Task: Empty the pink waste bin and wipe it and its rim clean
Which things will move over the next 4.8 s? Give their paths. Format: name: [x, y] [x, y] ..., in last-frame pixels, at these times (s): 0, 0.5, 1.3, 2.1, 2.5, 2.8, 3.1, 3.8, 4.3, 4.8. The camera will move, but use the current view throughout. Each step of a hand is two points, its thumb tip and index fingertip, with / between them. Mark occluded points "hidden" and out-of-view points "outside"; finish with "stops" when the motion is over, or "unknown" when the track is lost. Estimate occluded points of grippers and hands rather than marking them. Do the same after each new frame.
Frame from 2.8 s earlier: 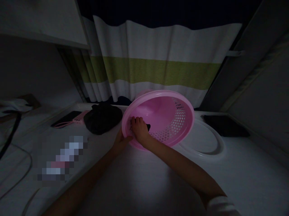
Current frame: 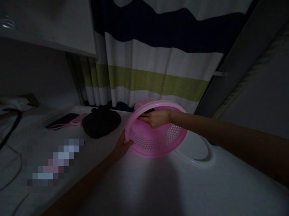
pink perforated waste bin: [156, 128] [156, 128] [157, 128] [160, 125] [161, 126] [162, 127] stops
black wiping cloth: [147, 112] [143, 115] [154, 111] [145, 118] [155, 112] [165, 111] [170, 115] [160, 135] [148, 139] [144, 129]
left hand: [134, 139]/[131, 126] [133, 139]/[131, 126] [135, 140]/[131, 127] [139, 148]/[131, 125] [137, 150]/[130, 125] [139, 152]/[129, 127] [141, 153]/[129, 127] stops
right hand: [149, 123]/[148, 121] [145, 125]/[146, 124] [153, 121]/[152, 120] [148, 125]/[141, 128] [158, 117]/[152, 121] [166, 116]/[156, 118] [171, 123]/[161, 126] [164, 136]/[157, 131] [149, 143]/[147, 133] [142, 118]/[141, 119]

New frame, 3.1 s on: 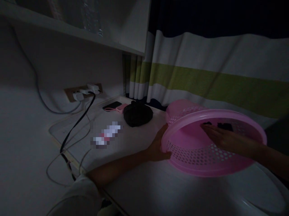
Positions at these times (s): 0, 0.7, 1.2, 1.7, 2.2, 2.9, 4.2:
pink perforated waste bin: [211, 140] [211, 140] [211, 140] [211, 140] [211, 140] [205, 140] [194, 134]
black wiping cloth: [221, 127] [197, 146] [180, 145] [184, 133] [189, 133] [172, 141] [169, 136]
left hand: [173, 157]/[165, 126] [174, 157]/[169, 127] [174, 158]/[169, 128] [174, 157]/[169, 128] [174, 158]/[169, 128] [169, 154]/[165, 133] [168, 150]/[166, 135]
right hand: [220, 137]/[203, 136] [202, 149]/[194, 140] [181, 150]/[180, 138] [184, 120]/[181, 121] [191, 125]/[189, 121] [166, 130]/[163, 127] [168, 134]/[169, 139]

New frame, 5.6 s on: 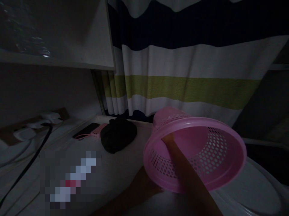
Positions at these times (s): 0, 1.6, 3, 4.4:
pink perforated waste bin: [193, 152] hidden [183, 149] [191, 150]
black wiping cloth: hidden [157, 134] [163, 156] hidden

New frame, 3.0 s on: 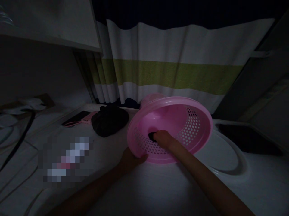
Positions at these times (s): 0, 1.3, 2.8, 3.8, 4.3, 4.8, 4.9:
pink perforated waste bin: [169, 129] [175, 129] [170, 129] [174, 131] [173, 131] stops
black wiping cloth: [152, 136] hidden hidden [153, 119] [157, 128] [155, 135] [155, 132]
left hand: [145, 155]/[141, 142] [148, 162]/[148, 147] [146, 157]/[144, 143] [150, 159]/[147, 145] [151, 160]/[149, 150] [149, 158]/[148, 153] [148, 158]/[147, 153]
right hand: [156, 138]/[154, 139] [149, 121]/[147, 120] unknown

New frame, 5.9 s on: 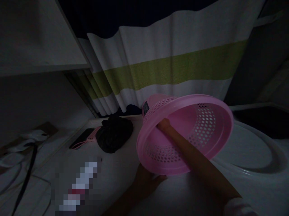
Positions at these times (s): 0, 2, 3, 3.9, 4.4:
black wiping cloth: hidden [158, 125] [162, 132] [161, 123] [163, 131]
right hand: [155, 124]/[154, 121] [160, 126]/[157, 125] [167, 134]/[162, 134] [162, 124]/[158, 122] [167, 134]/[162, 134]

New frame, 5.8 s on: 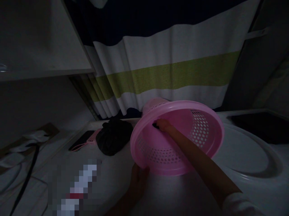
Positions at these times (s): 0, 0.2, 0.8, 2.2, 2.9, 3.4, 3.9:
pink perforated waste bin: [177, 136] [179, 136] [185, 136] [189, 137] [195, 140] [189, 141] [184, 135]
black wiping cloth: [155, 125] [156, 125] [159, 126] hidden hidden [163, 138] [165, 145]
right hand: [155, 126]/[157, 125] [157, 125]/[157, 124] [161, 128]/[158, 127] [160, 129]/[160, 126] unknown

